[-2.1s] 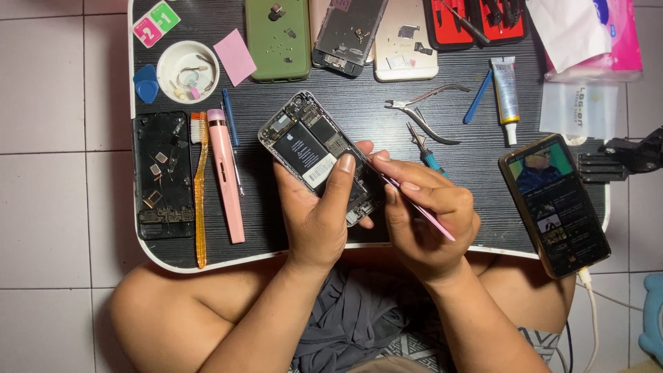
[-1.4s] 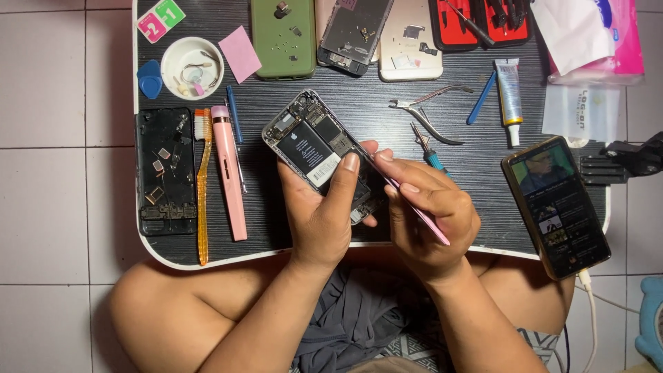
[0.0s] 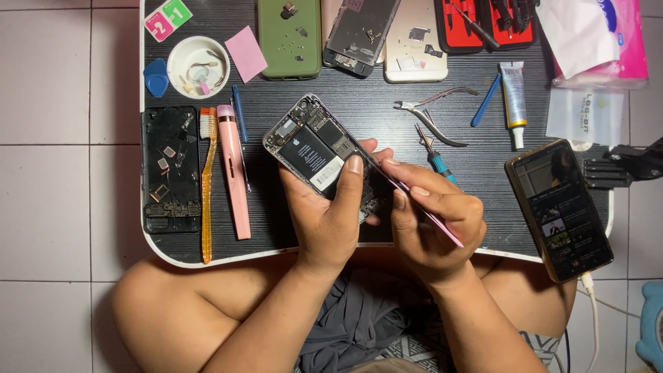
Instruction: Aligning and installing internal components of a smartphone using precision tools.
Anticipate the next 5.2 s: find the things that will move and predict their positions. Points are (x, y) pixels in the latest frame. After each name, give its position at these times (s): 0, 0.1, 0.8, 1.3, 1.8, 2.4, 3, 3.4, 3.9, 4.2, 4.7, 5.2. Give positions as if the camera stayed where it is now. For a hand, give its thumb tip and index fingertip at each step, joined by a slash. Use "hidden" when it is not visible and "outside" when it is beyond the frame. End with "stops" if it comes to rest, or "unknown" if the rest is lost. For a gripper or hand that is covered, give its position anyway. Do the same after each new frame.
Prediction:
opened silver iPhone: (324, 160) (324, 160) (326, 158) (325, 155) (330, 158) (329, 157) (332, 157) (334, 154) (339, 172) (349, 184) (374, 201) (380, 174)
pink tweezers: (424, 209) (423, 210) (421, 201) (410, 209) (424, 212) (424, 206) (429, 202) (471, 199) hidden hidden hidden hidden
phone logic board: (338, 143) (337, 143) (341, 139) (339, 137) (345, 142) (343, 141) (343, 139) (345, 137) (346, 149) (354, 161) (375, 179) hidden
left hand: (355, 163)/(326, 139) (354, 163)/(325, 138) (356, 160)/(326, 135) (355, 156)/(330, 133) (359, 162)/(344, 135) (358, 160)/(334, 134) (357, 160)/(330, 135) (358, 155)/(330, 130) (358, 165)/(330, 142) (368, 172)/(328, 146) (374, 201)/(349, 177) (353, 142)/(390, 122)
right hand: (402, 199)/(418, 193) (400, 197)/(422, 195) (399, 187)/(411, 189) (390, 190)/(404, 199) (401, 196)/(419, 199) (398, 191)/(422, 198) (409, 191)/(421, 186) (457, 186)/(461, 180) (372, 177)/(369, 182) (380, 181)/(376, 191) (407, 193)/(402, 196) (386, 196)/(403, 209)

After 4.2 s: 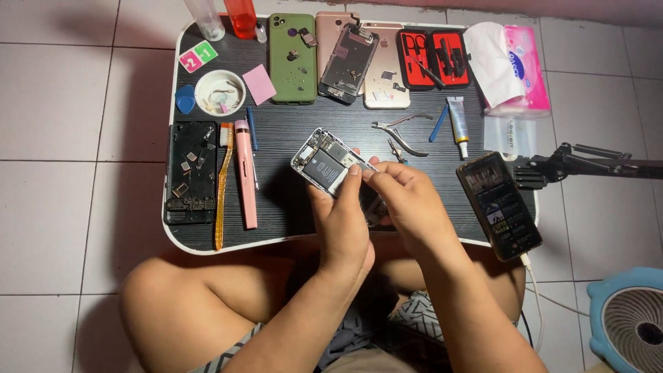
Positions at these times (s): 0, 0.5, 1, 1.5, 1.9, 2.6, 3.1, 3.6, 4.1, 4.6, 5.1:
opened silver iPhone: (343, 176) (363, 189) (368, 168) (365, 163) (367, 162) (361, 172) (370, 153) (384, 175) (344, 188) (348, 189) (345, 177)
pink tweezers: hidden hidden hidden hidden hidden hidden hidden hidden (395, 203) (422, 203) (454, 204)
phone logic board: (347, 159) (364, 173) hidden hidden hidden hidden hidden (390, 161) (350, 171) (357, 171) (358, 164)
left hand: (358, 165)/(326, 149) (362, 187)/(342, 174) (344, 149)/(371, 137) (332, 153)/(362, 126) (322, 152)/(371, 129) (333, 150)/(360, 123) (325, 160)/(350, 142) (360, 171)/(367, 164) (357, 175)/(334, 164) (361, 176)/(346, 162) (359, 168)/(325, 128)
right hand: (366, 173)/(363, 182) (386, 182)/(383, 185) (372, 173)/(384, 183) (369, 172)/(369, 170) (368, 180)/(355, 174) (350, 197)/(359, 191) (370, 189)/(380, 177) (391, 192)/(400, 170) (371, 202)/(362, 189) (377, 196)/(369, 199) (449, 179)/(433, 156)

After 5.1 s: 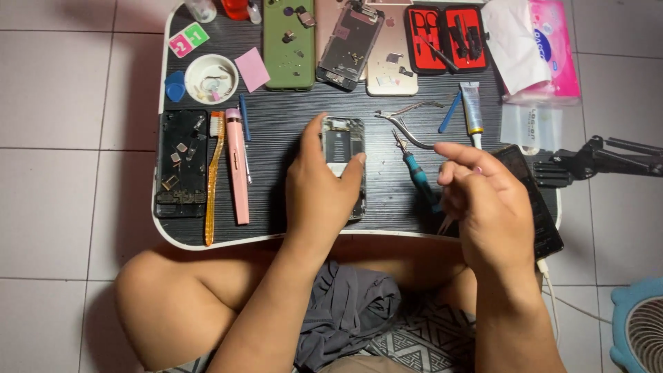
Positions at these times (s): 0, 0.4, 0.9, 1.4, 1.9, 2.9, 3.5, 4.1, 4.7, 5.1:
opened silver iPhone: (343, 169) (353, 172) (350, 173) (350, 173) (350, 173) (354, 171) (355, 172) (347, 175) (348, 164) (337, 144)
pink tweezers: (461, 202) (472, 211) (463, 173) (455, 169) (453, 171) (447, 142) (442, 154) (445, 163) stops
phone logic board: (357, 155) (366, 157) (365, 166) (365, 166) (365, 166) (366, 163) (365, 163) (358, 167) (360, 153) (349, 136)
left hand: (357, 159)/(321, 115) (369, 162)/(331, 137) (285, 177)/(289, 158) (283, 79)/(285, 74) (288, 81)/(296, 69) (384, 219)/(356, 169) (387, 232)/(369, 162) (348, 199)/(353, 148) (352, 142)/(330, 102) (349, 128)/(344, 118)
right hand: (456, 174)/(439, 148) (528, 171)/(470, 169) (472, 171)/(479, 162) (465, 166)/(467, 163) (447, 174)/(458, 158) (442, 159)/(461, 124) (427, 171)/(438, 170) (378, 192)/(392, 166) (358, 200)/(411, 152) (365, 188)/(418, 131)

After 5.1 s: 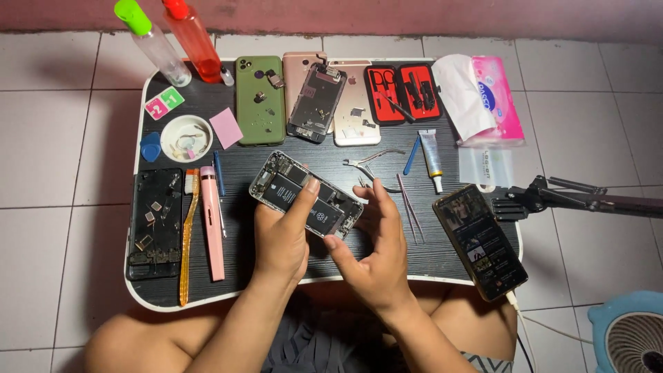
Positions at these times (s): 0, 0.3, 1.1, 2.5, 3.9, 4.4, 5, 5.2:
opened silver iPhone: (306, 195) (308, 209) (306, 203) (307, 201) (317, 214) stops
phone logic board: (317, 186) (319, 199) (311, 190) (316, 187) (327, 201) stops
left hand: (314, 183)/(309, 173) (319, 192)/(305, 173) (313, 190)/(305, 174) (314, 190)/(295, 171) (317, 187)/(316, 181) stops
right hand: (332, 239)/(376, 183) (362, 206)/(352, 181) (334, 201)/(325, 199) (351, 206)/(335, 195) (338, 215)/(336, 220) stops

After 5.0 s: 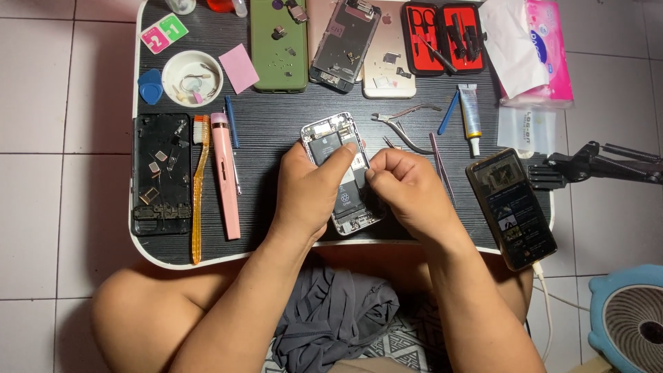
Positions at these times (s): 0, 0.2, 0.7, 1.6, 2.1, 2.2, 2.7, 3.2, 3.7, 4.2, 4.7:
opened silver iPhone: (343, 174) (342, 174) (341, 173) (342, 164) (341, 163) (340, 163) (340, 163) (320, 163) (341, 186) stops
phone logic board: (356, 160) (355, 159) (355, 159) (353, 147) (352, 147) (352, 147) (351, 147) (329, 148) (350, 170) stops
left hand: (350, 148)/(345, 138) (352, 147)/(346, 136) (350, 146)/(344, 136) (368, 162)/(350, 139) (364, 162)/(350, 139) (363, 163)/(349, 139) (365, 162)/(350, 137) (334, 138)/(334, 129) (340, 168)/(282, 121) (358, 222)/(332, 171) (362, 221)/(337, 175)
right hand: (371, 180)/(365, 184) (372, 175)/(365, 180) (372, 175)/(359, 179) (380, 182)/(363, 156) (392, 177)/(369, 159) (389, 175)/(367, 158) (383, 171)/(363, 154) (330, 225)/(367, 157) (352, 229)/(391, 167) (364, 227)/(372, 170) (363, 227)/(374, 174)

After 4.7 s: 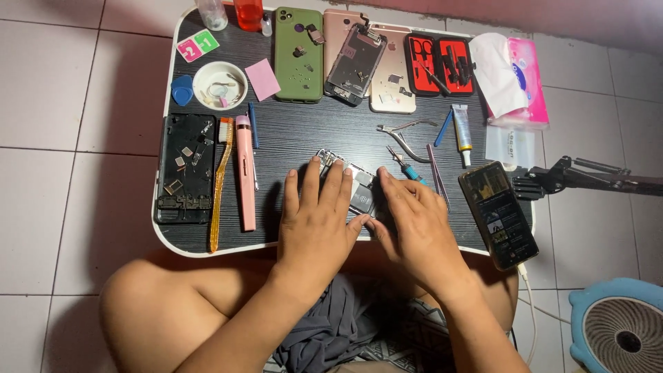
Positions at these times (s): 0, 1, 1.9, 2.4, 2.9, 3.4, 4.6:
pink tweezers: (437, 175) (437, 175) (441, 150) (454, 139) (418, 209) (401, 199) (414, 185)
teal precision screwdriver: (410, 172) (410, 172) (410, 172) (410, 172) (426, 176) (438, 172) (438, 172)
left hand: (368, 217)/(348, 174) (368, 213)/(351, 172) (387, 215)/(367, 173) (387, 213)/(371, 184) (392, 213)/(373, 186) (390, 211)/(374, 187) (353, 177)/(368, 162)
right hand: (369, 222)/(381, 174) (367, 218)/(363, 178) (456, 143)/(446, 132) (458, 151)/(459, 137) (421, 214)/(436, 214) (420, 211)/(417, 202) (434, 199)/(430, 189)

